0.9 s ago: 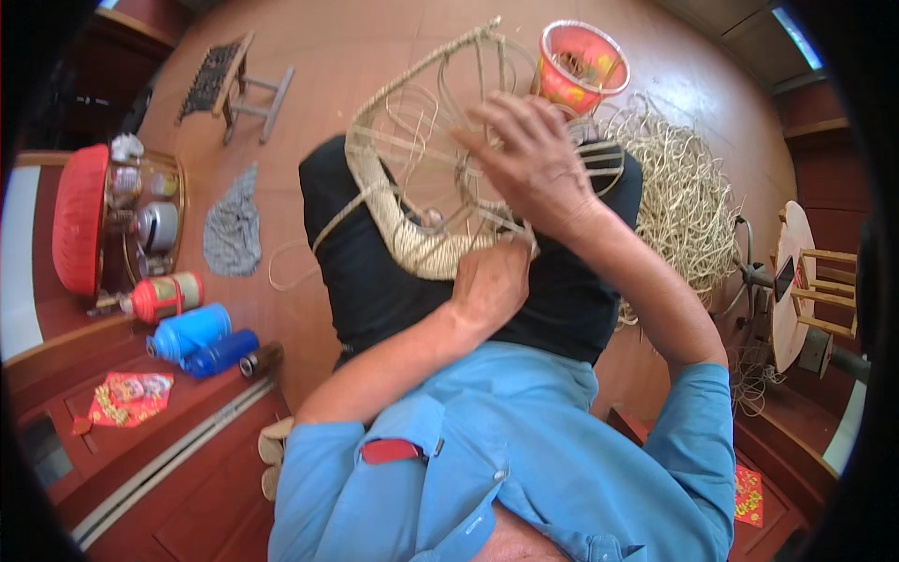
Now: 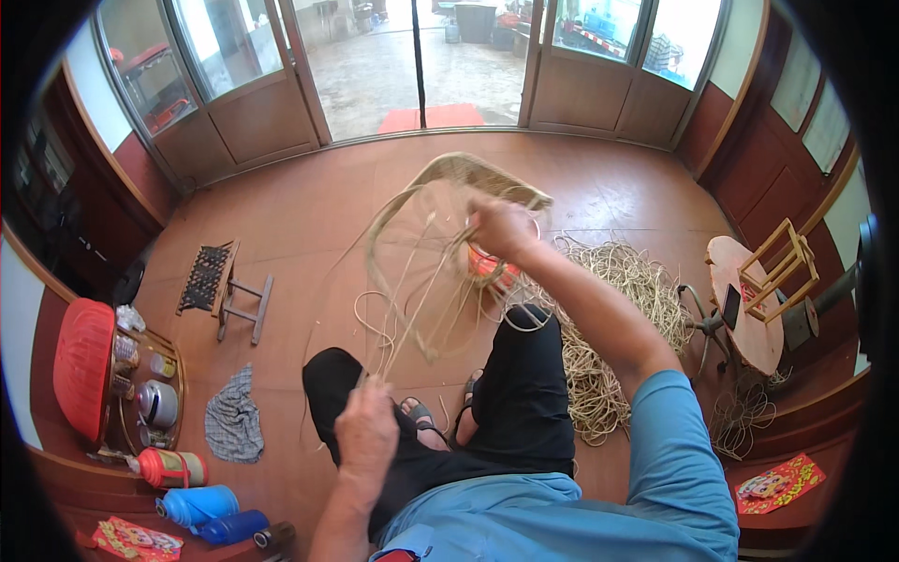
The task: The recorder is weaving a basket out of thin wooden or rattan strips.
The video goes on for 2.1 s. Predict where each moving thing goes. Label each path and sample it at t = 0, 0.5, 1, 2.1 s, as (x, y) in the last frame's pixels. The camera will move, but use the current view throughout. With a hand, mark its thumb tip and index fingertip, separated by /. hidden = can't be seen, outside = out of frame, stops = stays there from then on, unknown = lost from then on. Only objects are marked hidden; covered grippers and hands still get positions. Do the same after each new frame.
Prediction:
partly woven rattan basket: (449, 242) (500, 220) (527, 196) (429, 353)
long thin rattan weaving strand: (410, 320) (322, 365) (356, 374) (352, 396)
left hand: (384, 392)/(376, 378) (201, 447)/(204, 441) (184, 472)/(191, 472) (346, 346)/(335, 342)
right hand: (476, 229)/(470, 213) (514, 212)/(534, 191) (536, 199)/(555, 195) (417, 375)/(424, 367)

